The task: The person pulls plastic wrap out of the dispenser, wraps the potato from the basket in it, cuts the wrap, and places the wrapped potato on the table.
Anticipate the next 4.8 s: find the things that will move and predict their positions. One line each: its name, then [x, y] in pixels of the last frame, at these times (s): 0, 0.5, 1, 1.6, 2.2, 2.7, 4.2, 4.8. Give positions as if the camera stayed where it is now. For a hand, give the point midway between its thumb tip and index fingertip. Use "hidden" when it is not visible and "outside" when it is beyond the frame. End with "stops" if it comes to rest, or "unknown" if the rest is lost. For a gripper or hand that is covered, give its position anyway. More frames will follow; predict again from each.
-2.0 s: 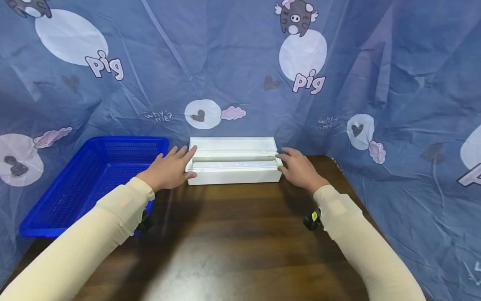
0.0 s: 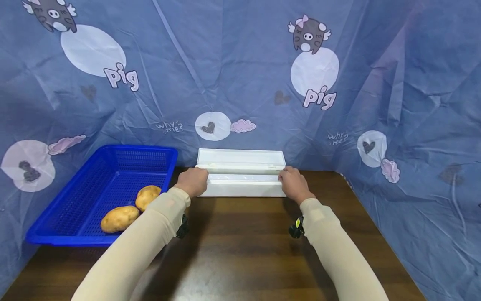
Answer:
left hand: [203, 182] [208, 179] [210, 180] [220, 177] [212, 175] [209, 175] [205, 166] [205, 163]
right hand: [277, 178] [279, 176] [278, 172] stops

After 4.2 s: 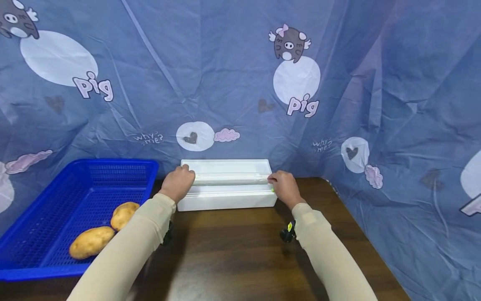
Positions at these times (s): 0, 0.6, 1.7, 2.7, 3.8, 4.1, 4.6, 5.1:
left hand: [188, 177] [188, 174] [186, 170] [185, 166] [184, 164] [184, 163] [184, 161] [184, 159]
right hand: [265, 178] [266, 176] [268, 172] [269, 169] [270, 166] stops

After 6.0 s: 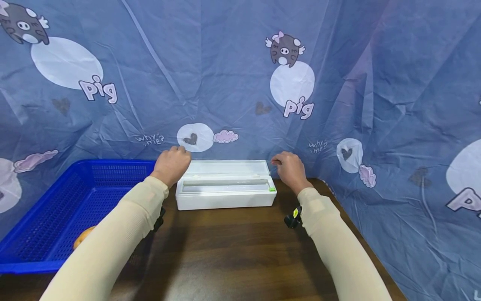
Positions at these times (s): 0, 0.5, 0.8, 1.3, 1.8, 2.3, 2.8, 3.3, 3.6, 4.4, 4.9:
left hand: [184, 158] [185, 157] [184, 157] [184, 156] [184, 155] [184, 153] [184, 150] [183, 148] [183, 147] [183, 144] [183, 142]
right hand: [270, 162] [270, 161] [270, 160] [271, 159] [272, 158] [272, 157] [273, 155] [273, 153] [273, 152] [275, 149] [275, 147]

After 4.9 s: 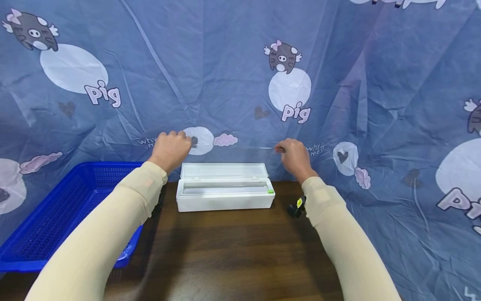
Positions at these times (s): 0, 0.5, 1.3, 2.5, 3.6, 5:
clear plastic wrap: [228, 166] [228, 165] [229, 164] [229, 161] [230, 158] [231, 156]
left hand: [185, 145] [183, 143] [184, 139] [184, 132] [184, 128] [182, 123]
right hand: [273, 150] [273, 147] [275, 145] [277, 140] [279, 136] [281, 132]

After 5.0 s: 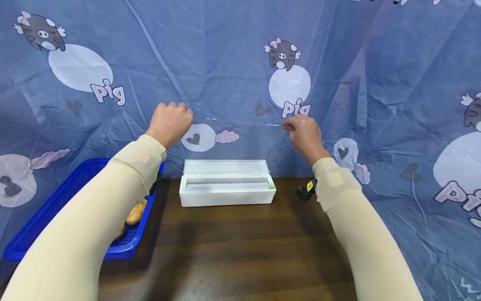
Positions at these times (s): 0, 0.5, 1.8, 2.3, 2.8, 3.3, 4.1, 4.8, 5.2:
clear plastic wrap: [232, 152] [233, 152] [233, 150] [233, 147] [233, 146] [234, 160] [234, 217] [232, 236] [230, 239]
left hand: [184, 120] [183, 118] [182, 114] [181, 112] [178, 112] [177, 135] [173, 241] [184, 286] [180, 292]
right hand: [281, 128] [283, 126] [287, 123] [287, 120] [287, 119] [293, 140] [295, 241] [283, 276] [281, 276]

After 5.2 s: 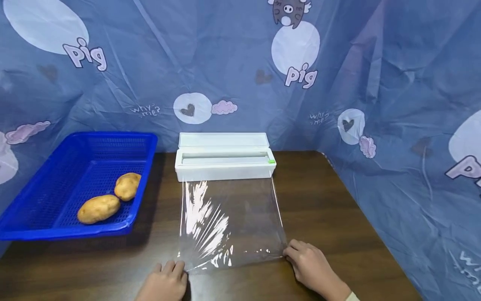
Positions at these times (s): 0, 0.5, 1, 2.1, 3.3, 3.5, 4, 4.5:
long yellow potato: [98, 209] [98, 209] [98, 209] [100, 206] [158, 180] [177, 187] [209, 197] [226, 208]
left hand: [181, 270] [182, 271] [165, 247] [107, 207] [165, 179] [183, 185] [213, 195] [229, 205]
right hand: [280, 251] [284, 256] [285, 258] [289, 234] [260, 201] [256, 199] [248, 201] [236, 206]

